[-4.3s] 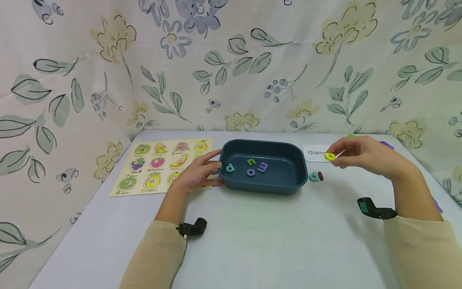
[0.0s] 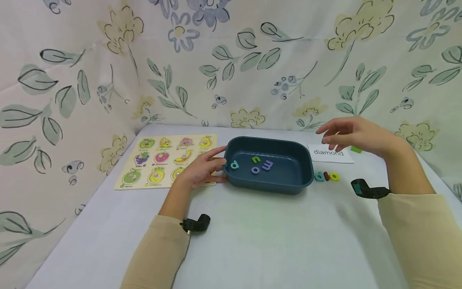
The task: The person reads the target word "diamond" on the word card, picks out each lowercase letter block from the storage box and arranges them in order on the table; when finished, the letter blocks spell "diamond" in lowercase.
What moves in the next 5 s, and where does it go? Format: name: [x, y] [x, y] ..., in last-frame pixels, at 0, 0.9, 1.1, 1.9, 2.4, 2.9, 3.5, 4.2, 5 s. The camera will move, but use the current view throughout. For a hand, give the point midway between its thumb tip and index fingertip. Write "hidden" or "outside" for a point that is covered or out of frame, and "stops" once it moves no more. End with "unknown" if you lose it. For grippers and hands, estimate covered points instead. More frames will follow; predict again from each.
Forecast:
right hand: [322, 138] [293, 131] [287, 132] [267, 142] [268, 163] [271, 170] [269, 168] [272, 172] [274, 172]

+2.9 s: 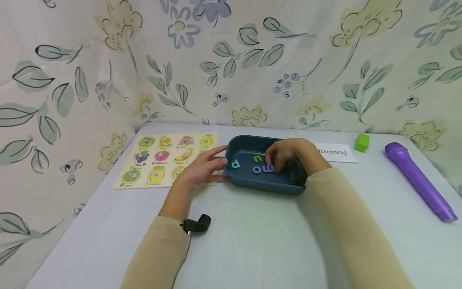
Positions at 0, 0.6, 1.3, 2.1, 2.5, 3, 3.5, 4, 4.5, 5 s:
purple letter m block: [268, 169] [268, 167] [272, 168] [275, 170] [272, 169] [271, 161] [272, 150] [281, 138] [307, 142] [339, 152]
right hand: [273, 170] [270, 168] [274, 171] [276, 172] [273, 170] [274, 163] [273, 152] [282, 140] [305, 144] [337, 154]

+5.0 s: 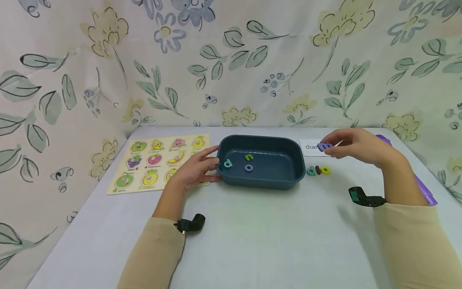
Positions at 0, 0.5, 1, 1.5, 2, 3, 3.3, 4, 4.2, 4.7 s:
purple letter m block: [325, 146] [341, 158] [340, 165] [336, 169] stops
right hand: [324, 148] [340, 161] [339, 168] [335, 170] [336, 171] [337, 171] [340, 167] [345, 156] [341, 153] [329, 134]

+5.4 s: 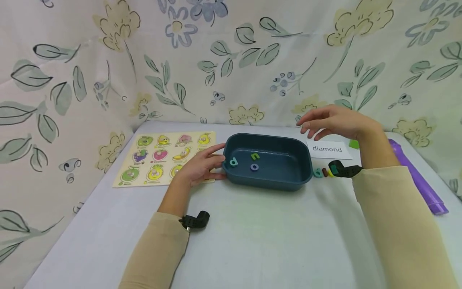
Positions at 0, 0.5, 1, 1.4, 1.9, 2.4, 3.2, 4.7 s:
blue letter o block: [254, 167] [254, 167] [254, 167] [254, 167] [254, 167] [255, 167] [256, 165] [273, 141]
right hand: [302, 126] [278, 129] [261, 141] [258, 152] [256, 162] [256, 168] [257, 166] [275, 142]

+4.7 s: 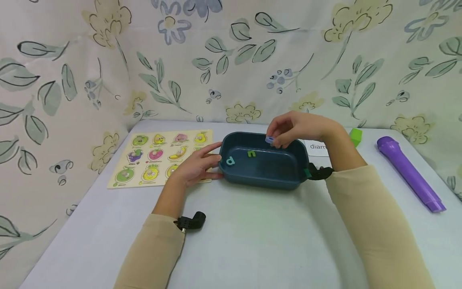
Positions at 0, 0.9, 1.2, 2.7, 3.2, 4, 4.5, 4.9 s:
blue letter o block: [270, 140] [311, 137] [331, 140] [362, 169] [357, 170] stops
right hand: [272, 141] [312, 139] [332, 143] [363, 171] [357, 171] stops

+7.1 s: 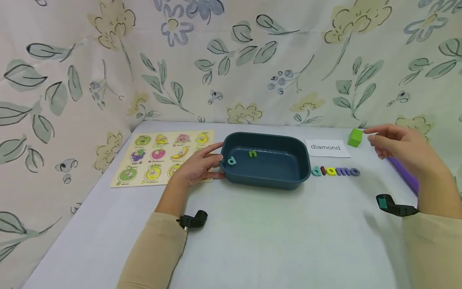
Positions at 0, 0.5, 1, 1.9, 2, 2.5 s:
right hand: [367, 135] [361, 129] [336, 122] [280, 112] [275, 113] [259, 132]

